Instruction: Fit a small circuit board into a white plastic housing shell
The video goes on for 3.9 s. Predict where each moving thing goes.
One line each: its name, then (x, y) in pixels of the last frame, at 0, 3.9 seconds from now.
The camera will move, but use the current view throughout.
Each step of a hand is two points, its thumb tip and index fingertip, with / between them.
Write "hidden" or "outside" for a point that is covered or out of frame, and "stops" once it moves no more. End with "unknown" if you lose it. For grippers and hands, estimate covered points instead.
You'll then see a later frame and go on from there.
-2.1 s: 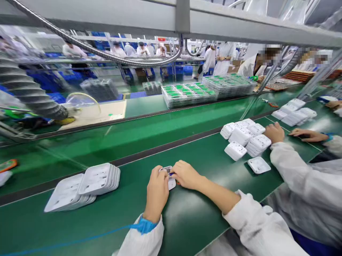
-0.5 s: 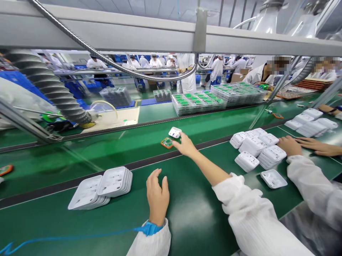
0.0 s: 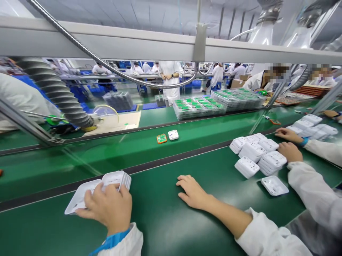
white plastic housing shell: (112, 181) (151, 189)
left hand: (126, 188)/(125, 186) (186, 193)/(187, 180)

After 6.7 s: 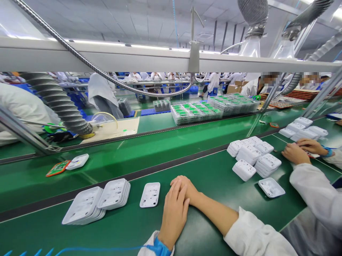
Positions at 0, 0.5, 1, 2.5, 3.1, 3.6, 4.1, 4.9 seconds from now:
white plastic housing shell: (150, 195) (150, 195) (149, 194) (141, 193) stops
left hand: (185, 198)/(187, 185) (185, 198)/(187, 185) (175, 193)/(173, 180) (173, 195)/(175, 183) stops

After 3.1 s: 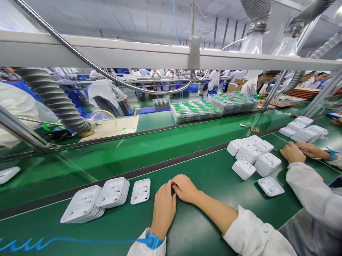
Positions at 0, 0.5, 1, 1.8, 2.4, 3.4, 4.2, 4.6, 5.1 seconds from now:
green circuit board with orange rim: (255, 130) (255, 130) (255, 130) (255, 130) (255, 130) (195, 121) (177, 183) (182, 187) (184, 193)
left hand: (172, 194)/(172, 182) (172, 194)/(172, 182) (172, 193)/(172, 182) (172, 193)/(172, 182) (173, 195)/(172, 184) (173, 194)/(174, 187) (177, 172)/(173, 174) (178, 182)/(180, 182) (182, 177)/(182, 178)

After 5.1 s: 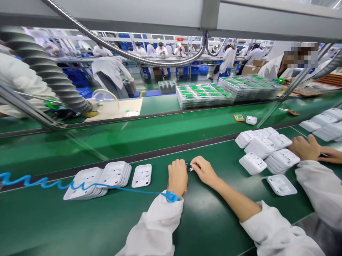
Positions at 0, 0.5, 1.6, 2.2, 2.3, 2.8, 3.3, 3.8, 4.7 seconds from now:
white plastic housing shell: (142, 176) (142, 176) (142, 176) (142, 176) (143, 174) (157, 183) (172, 183) (171, 187) (173, 190)
green circuit board with orange rim: (185, 188) hidden hidden (170, 195) (170, 196) (181, 189) (186, 196) (188, 197) (192, 197)
left hand: (184, 167)/(184, 167) (184, 178)/(185, 176) (184, 179)/(185, 181) (159, 173)/(158, 169) (150, 178)/(149, 177) (150, 176)/(150, 180) (166, 184)/(167, 170) (168, 180)/(169, 174) (171, 183)/(171, 177)
right hand: (193, 164)/(192, 168) (189, 174)/(188, 176) (189, 174)/(189, 179) (181, 167)/(181, 161) (181, 166)/(185, 164) (180, 167)/(183, 165) (176, 178)/(174, 178) (174, 178)/(173, 176) (177, 182)/(178, 185)

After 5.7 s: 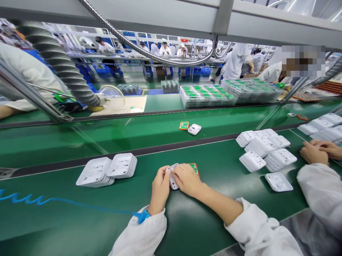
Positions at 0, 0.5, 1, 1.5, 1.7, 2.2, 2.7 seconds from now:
white plastic housing shell: (175, 177) (174, 178) (174, 179) (174, 178) (174, 177) (174, 179) (175, 167)
green circuit board with orange rim: (193, 171) (194, 172) (194, 172) (192, 166) (189, 165) (189, 171) (189, 177)
right hand: (174, 174)/(175, 176) (173, 174)/(174, 178) (172, 177)/(172, 178) (178, 179)/(181, 178) (178, 178)/(181, 178) (178, 182)/(175, 168) (178, 170)/(177, 163)

